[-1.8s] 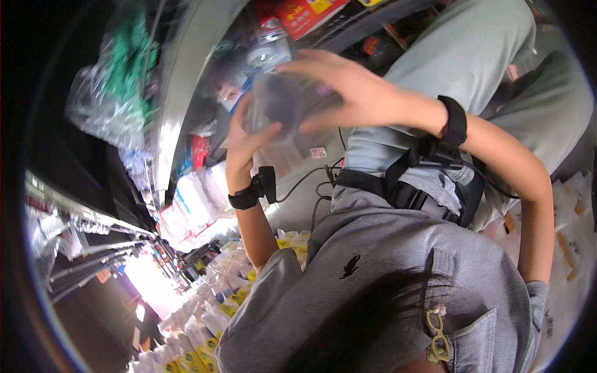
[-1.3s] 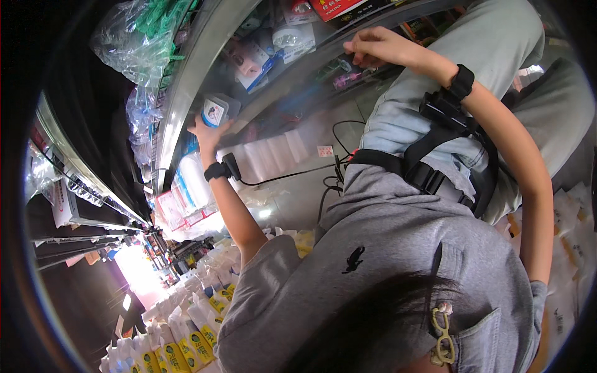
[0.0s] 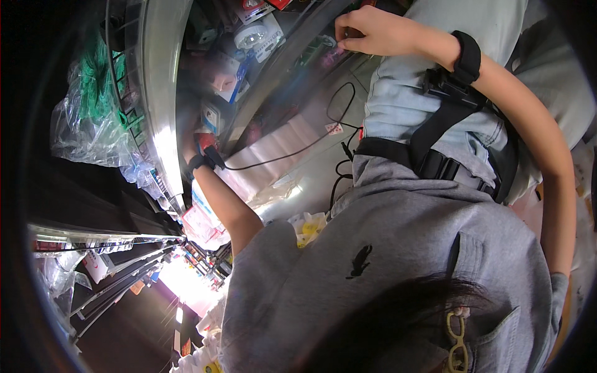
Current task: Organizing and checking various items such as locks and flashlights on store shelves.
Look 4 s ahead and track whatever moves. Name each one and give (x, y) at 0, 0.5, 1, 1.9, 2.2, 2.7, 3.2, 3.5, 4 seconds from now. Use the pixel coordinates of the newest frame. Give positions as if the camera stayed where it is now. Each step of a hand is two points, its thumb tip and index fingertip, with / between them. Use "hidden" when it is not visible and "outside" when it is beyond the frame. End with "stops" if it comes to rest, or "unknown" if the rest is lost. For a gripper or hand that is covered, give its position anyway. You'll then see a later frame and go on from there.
large clear box with blue label: hidden hidden (231, 143) (288, 80) (302, 73) (310, 55) (318, 53) (319, 55) (317, 74)
left hand: (201, 116)/(193, 116) (200, 133)/(189, 133) (247, 166)/(229, 160) (251, 107)/(263, 77) (199, 120)/(192, 119) unknown
right hand: (345, 45)/(344, 38) (346, 44)/(346, 38) (320, 76)/(316, 55) (306, 67)/(284, 16) (304, 62)/(311, 24) (315, 34)/(319, 31) (322, 46)/(318, 32) (325, 39)/(325, 31) (327, 48)/(320, 47)

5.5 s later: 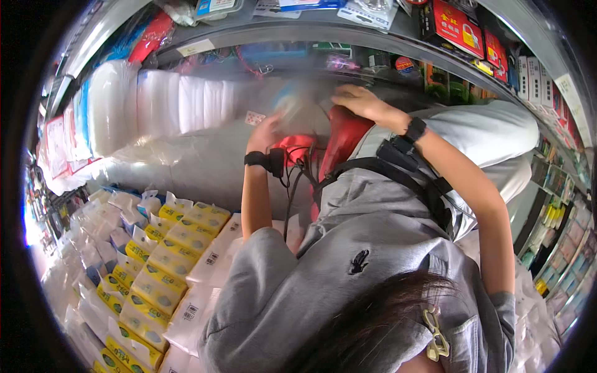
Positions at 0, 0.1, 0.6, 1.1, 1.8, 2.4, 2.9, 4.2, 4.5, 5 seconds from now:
large clear box with blue label: (297, 105) (264, 118) (250, 112) stops
packaged pink flashlight: (300, 5) (300, 5) (300, 5) (300, 5) outside (292, 20) (327, 57) (359, 111) (289, 20) outside
left hand: (284, 118)/(286, 111) (268, 132)/(266, 127) (256, 116)/(260, 114) (258, 3)/outside (231, 7)/(234, 7) (279, 44)/(282, 46) outside (317, 94)/(342, 54) (283, 55)/(285, 13) (189, 7)/outside
right hand: (332, 98)/(333, 87) (337, 97)/(336, 96) (348, 88)/(347, 88) (342, 72)/(337, 79) (391, 45)/(338, 45) (301, 64)/(301, 53) (337, 102)/(322, 87) (409, 127)/(381, 112) (442, 49)/(389, 49) (408, 54)/(378, 46)

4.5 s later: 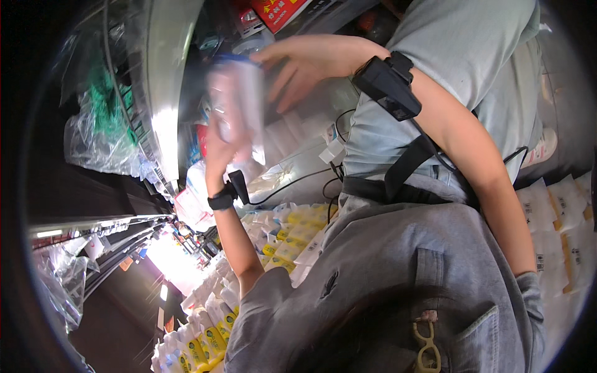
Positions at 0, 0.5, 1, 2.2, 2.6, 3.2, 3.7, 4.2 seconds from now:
packaged pink flashlight: (235, 107) (208, 99) hidden hidden hidden hidden (197, 116) (197, 116)
packaged mint green flashlight: hidden hidden hidden hidden hidden (208, 90) (292, 166) (238, 137)
left hand: (247, 131)/(230, 107) (206, 114)/(199, 110) (200, 90)/(190, 89) (234, 45)/(230, 47) (206, 40)/(207, 36) (218, 114)/(204, 101) (258, 147)/(251, 118) (247, 156)/(246, 122)
right hand: (262, 70)/(268, 87) (279, 76)/(281, 74) (286, 67)/(290, 70) (286, 46)/(297, 64) (292, 62)/(289, 74) (280, 50)/(306, 75) (280, 152)/(297, 145) (238, 153)/(253, 113)

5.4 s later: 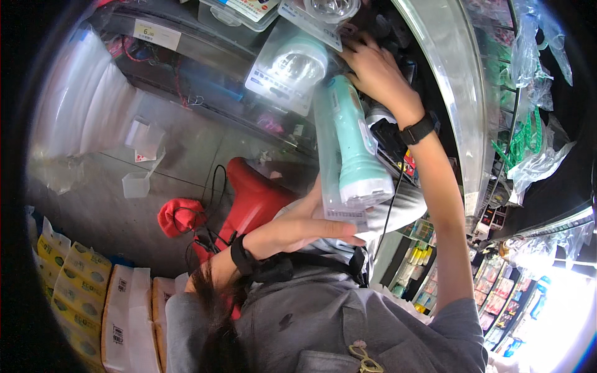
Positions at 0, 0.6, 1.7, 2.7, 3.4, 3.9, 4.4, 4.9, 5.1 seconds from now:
packaged mint green flashlight: (353, 149) (352, 153) (349, 111) (349, 111) (349, 111) (349, 111) hidden hidden hidden
packaged grey flashlight: hidden (351, 63) (399, 228) (380, 84) (367, 62) (361, 59) hidden hidden hidden
small packaged flashlight: hidden hidden (385, 72) hidden (376, 110) (379, 100) (372, 116) (372, 116) hidden
left hand: (352, 230)/(352, 164) (330, 222)/(343, 184) (325, 155)/(326, 132) (365, 97)/(367, 63) (342, 50)/(337, 41) (334, 58)/(329, 49) (398, 119)/(411, 110) (373, 104)/(389, 81) (418, 107)/(431, 87)
right hand: (349, 68)/(334, 48) (367, 73)/(353, 50) (450, 236)/(433, 204) (395, 60)/(399, 43) (398, 77)/(406, 65) (369, 123)/(407, 91) (410, 189)/(424, 180) (418, 230)/(427, 227) (415, 229)/(423, 223)

